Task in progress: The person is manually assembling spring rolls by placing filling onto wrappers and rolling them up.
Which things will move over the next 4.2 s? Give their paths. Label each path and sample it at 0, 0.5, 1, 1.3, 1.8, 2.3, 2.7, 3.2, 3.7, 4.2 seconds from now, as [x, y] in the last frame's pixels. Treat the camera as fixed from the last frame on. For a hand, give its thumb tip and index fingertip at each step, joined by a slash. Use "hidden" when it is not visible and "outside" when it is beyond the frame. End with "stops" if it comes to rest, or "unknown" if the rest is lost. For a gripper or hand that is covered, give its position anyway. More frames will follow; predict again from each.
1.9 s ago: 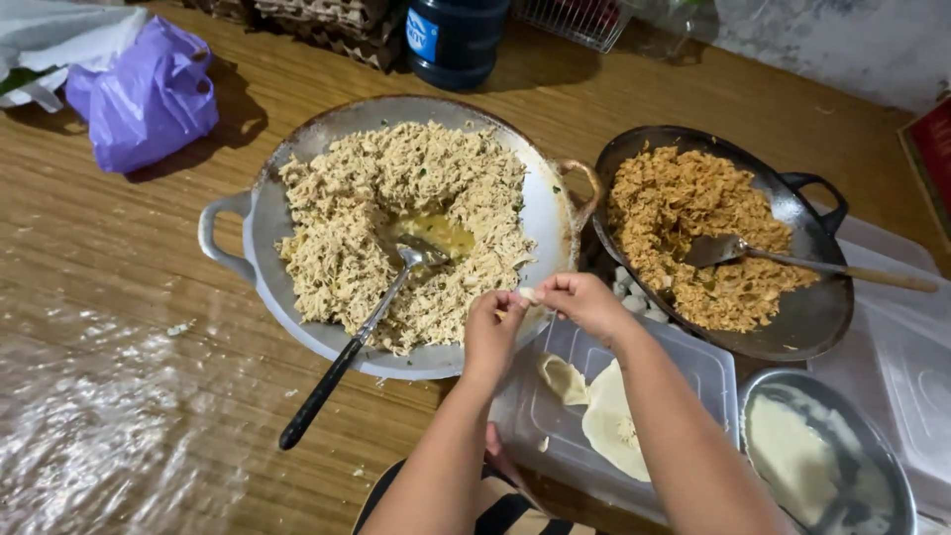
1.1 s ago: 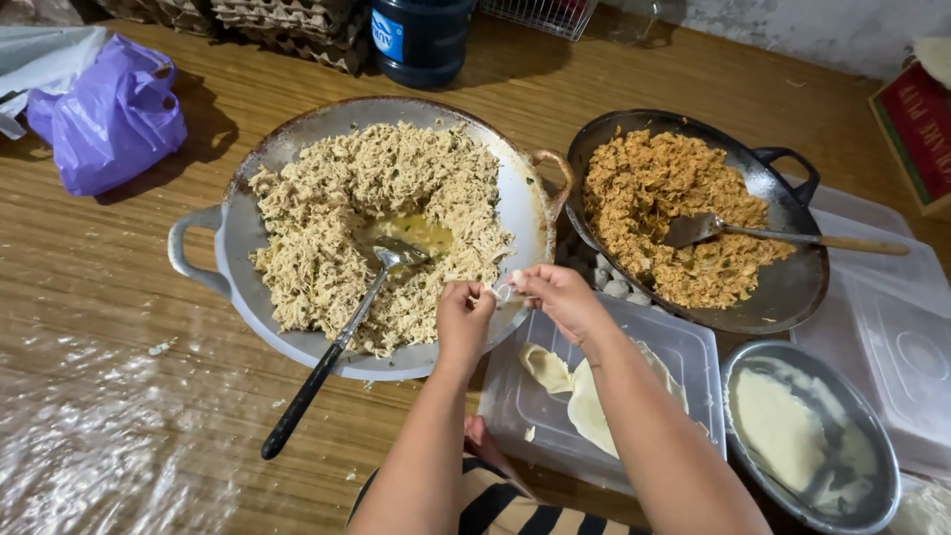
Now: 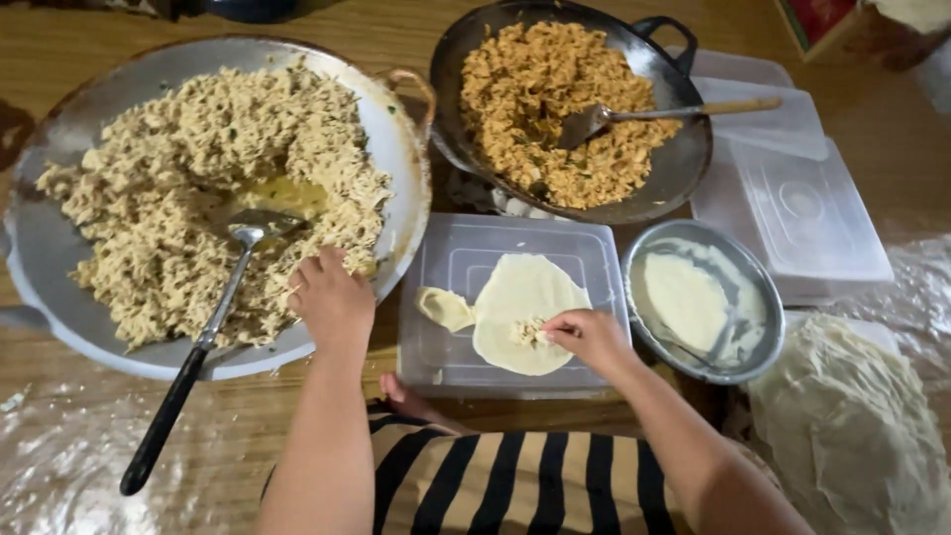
small metal spoon: [687, 352] [708, 330] [706, 320] [690, 313] [681, 317] [681, 286] [580, 331] [676, 333] stops
left hand: [355, 277]/[337, 263] [471, 293]/[464, 273] [496, 292]/[490, 279] [496, 294]/[489, 281] [496, 299]/[487, 285] [492, 305]/[486, 285] [489, 323]/[484, 310] [522, 369]/[517, 368] [529, 366]/[521, 349] [514, 314]/[513, 304]
right hand: [548, 338]/[546, 331] [705, 320]/[719, 327] [719, 350]/[713, 346] [707, 333]/[687, 330] [692, 332]/[682, 335] [690, 317]/[680, 308] [620, 350]/[611, 346] [697, 344]/[697, 347] [577, 353]/[577, 351] [563, 306]/[564, 305]

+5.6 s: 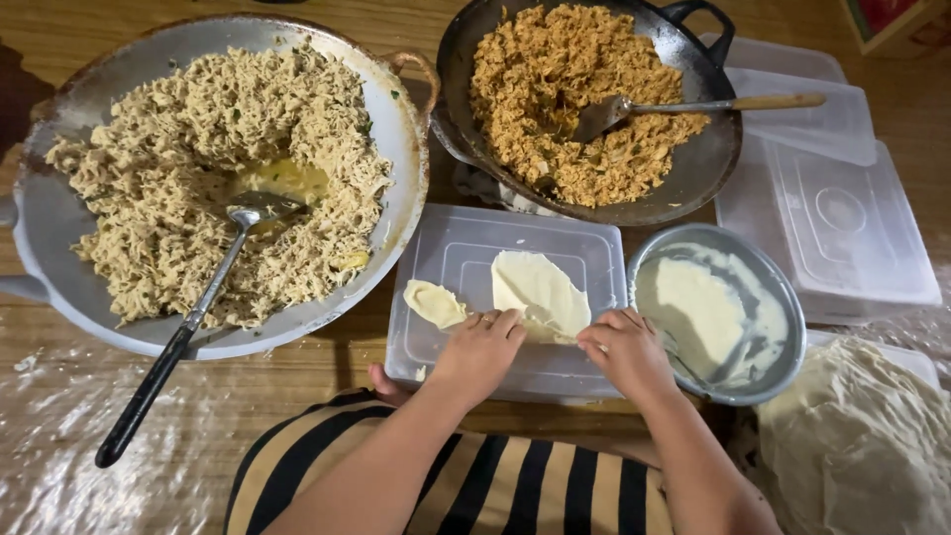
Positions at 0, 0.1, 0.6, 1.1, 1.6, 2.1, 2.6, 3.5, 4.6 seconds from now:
round spring roll wrapper: [538, 302] [538, 301] [523, 297] [524, 293] [524, 295] [527, 286] [526, 278] [531, 273] [549, 269]
left hand: [507, 340]/[513, 333] [515, 348]/[519, 334] [501, 332]/[503, 313] [530, 365]/[530, 328] [512, 355]/[510, 317] [517, 307]/[508, 296] [510, 280]/[503, 272] [511, 268]/[507, 262] [497, 232]/[582, 244]
right hand: [587, 346]/[585, 341] [586, 341]/[584, 338] [538, 336]/[533, 327] [551, 282]/[562, 284] [533, 331]/[533, 309] [543, 316]/[543, 308] [554, 288]/[550, 277] [557, 278]/[554, 266] [537, 323]/[568, 243]

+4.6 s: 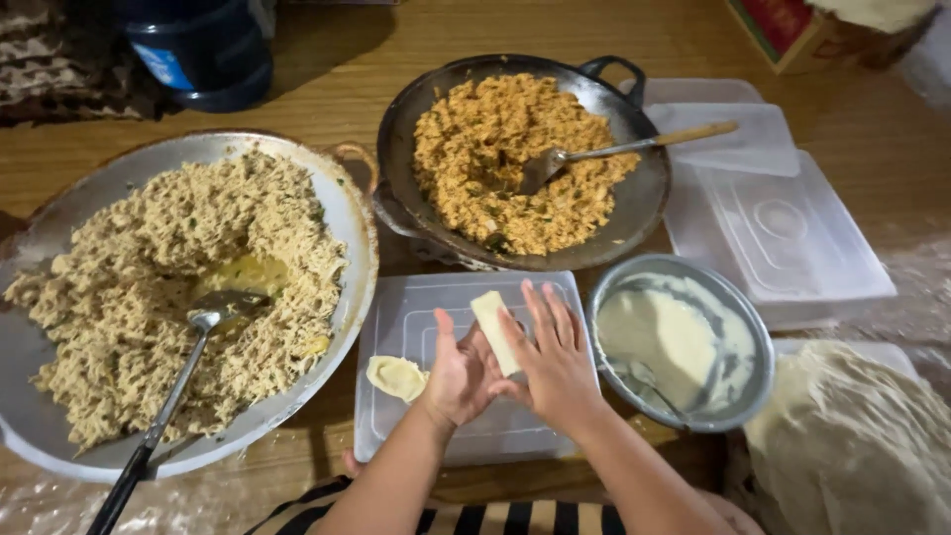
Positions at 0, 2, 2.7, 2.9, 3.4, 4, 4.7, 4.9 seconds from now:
round spring roll wrapper: hidden [895, 503] [886, 490] [886, 494] [876, 486] [881, 481] [950, 371] [796, 321]
left hand: [431, 309]/[515, 306] [369, 351]/[384, 369] [399, 383]/[417, 373] [418, 403]/[439, 387] [417, 397]/[436, 384] [427, 405]/[448, 389] [449, 407]/[469, 395] [478, 418]/[481, 404]
right hand: [483, 392]/[500, 308] outside outside outside outside outside outside [881, 308]/[852, 305]

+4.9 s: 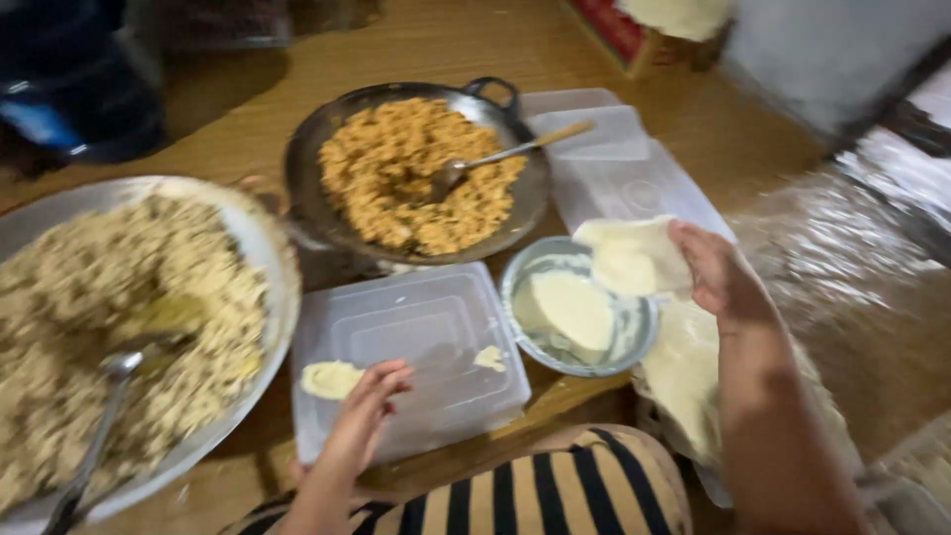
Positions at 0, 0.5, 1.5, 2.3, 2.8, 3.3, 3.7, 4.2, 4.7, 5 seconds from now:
round spring roll wrapper: [636, 256] [432, 440] [414, 362] [362, 363] [362, 363] [362, 363] [405, 368] [424, 354] stops
pinch of shredded chicken: hidden hidden hidden hidden hidden [110, 452] [337, 339] [420, 364] [427, 363] [425, 371]
left hand: [399, 376]/[402, 367] [369, 426]/[373, 433] [391, 461]/[406, 421] unknown
right hand: [673, 228]/[657, 230] [440, 399]/[446, 419] [465, 400]/[455, 385] [132, 444]/[112, 414] [82, 497]/[82, 488] [94, 465]/[88, 458] [324, 356]/[316, 346] [421, 365]/[412, 347] [439, 352]/[434, 350] [434, 369]/[433, 364]

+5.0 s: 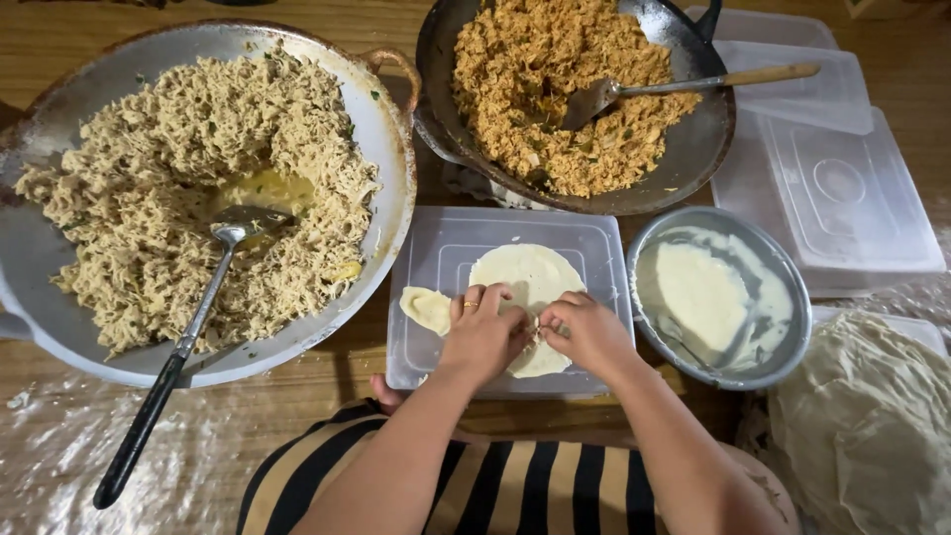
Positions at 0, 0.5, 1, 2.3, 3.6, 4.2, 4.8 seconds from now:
small metal spoon: [676, 339] [676, 339] [676, 339] [676, 339] [667, 299] [572, 317] [684, 331]
left hand: [525, 337]/[520, 327] [522, 338]/[515, 329] [536, 332]/[532, 335] [284, 237]/[276, 242] [465, 299]/[463, 289] [471, 324]/[468, 310] [504, 372]/[495, 366]
right hand: [548, 334]/[548, 328] [552, 335]/[550, 330] [549, 336]/[544, 327] [533, 352]/[529, 327] [704, 326]/[691, 318] [616, 360]/[610, 350] [699, 343]/[711, 346]

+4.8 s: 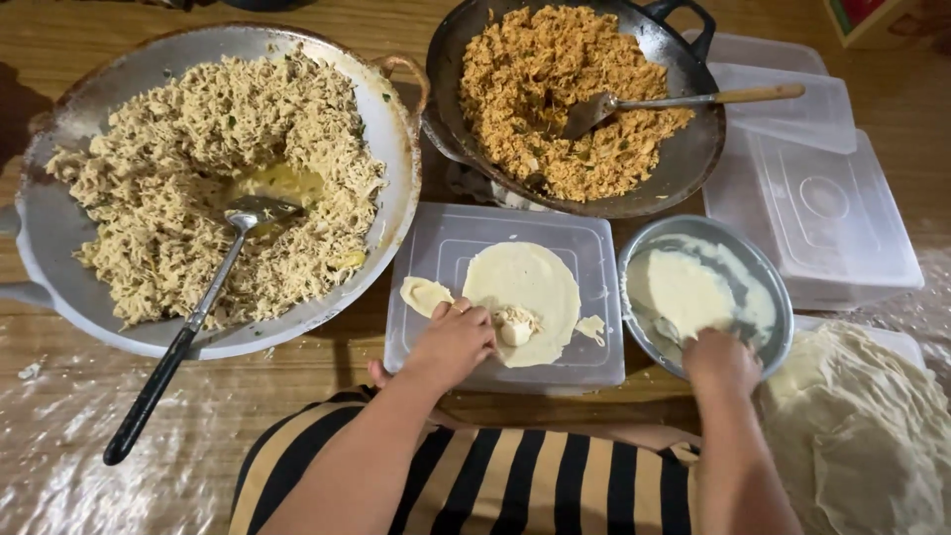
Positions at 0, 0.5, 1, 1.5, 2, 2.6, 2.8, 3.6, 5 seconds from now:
round spring roll wrapper: [522, 303] [522, 292] [522, 282] [518, 285] [530, 285] [522, 280] [523, 280] [522, 261] [535, 249]
left hand: [493, 359]/[485, 353] [490, 319]/[484, 321] [485, 298]/[480, 299] [458, 313]/[464, 313] [502, 327]/[507, 319] [505, 322]/[501, 311] [508, 305]/[502, 293] [510, 252]/[513, 251] [513, 258]/[521, 236]
right hand: [680, 342]/[692, 346] [547, 342]/[548, 343] [499, 327]/[496, 311] [508, 328]/[502, 306] [552, 320]/[551, 314] [526, 327]/[525, 312] [536, 322]/[533, 301] [544, 262]/[535, 259] [551, 248]/[552, 228]

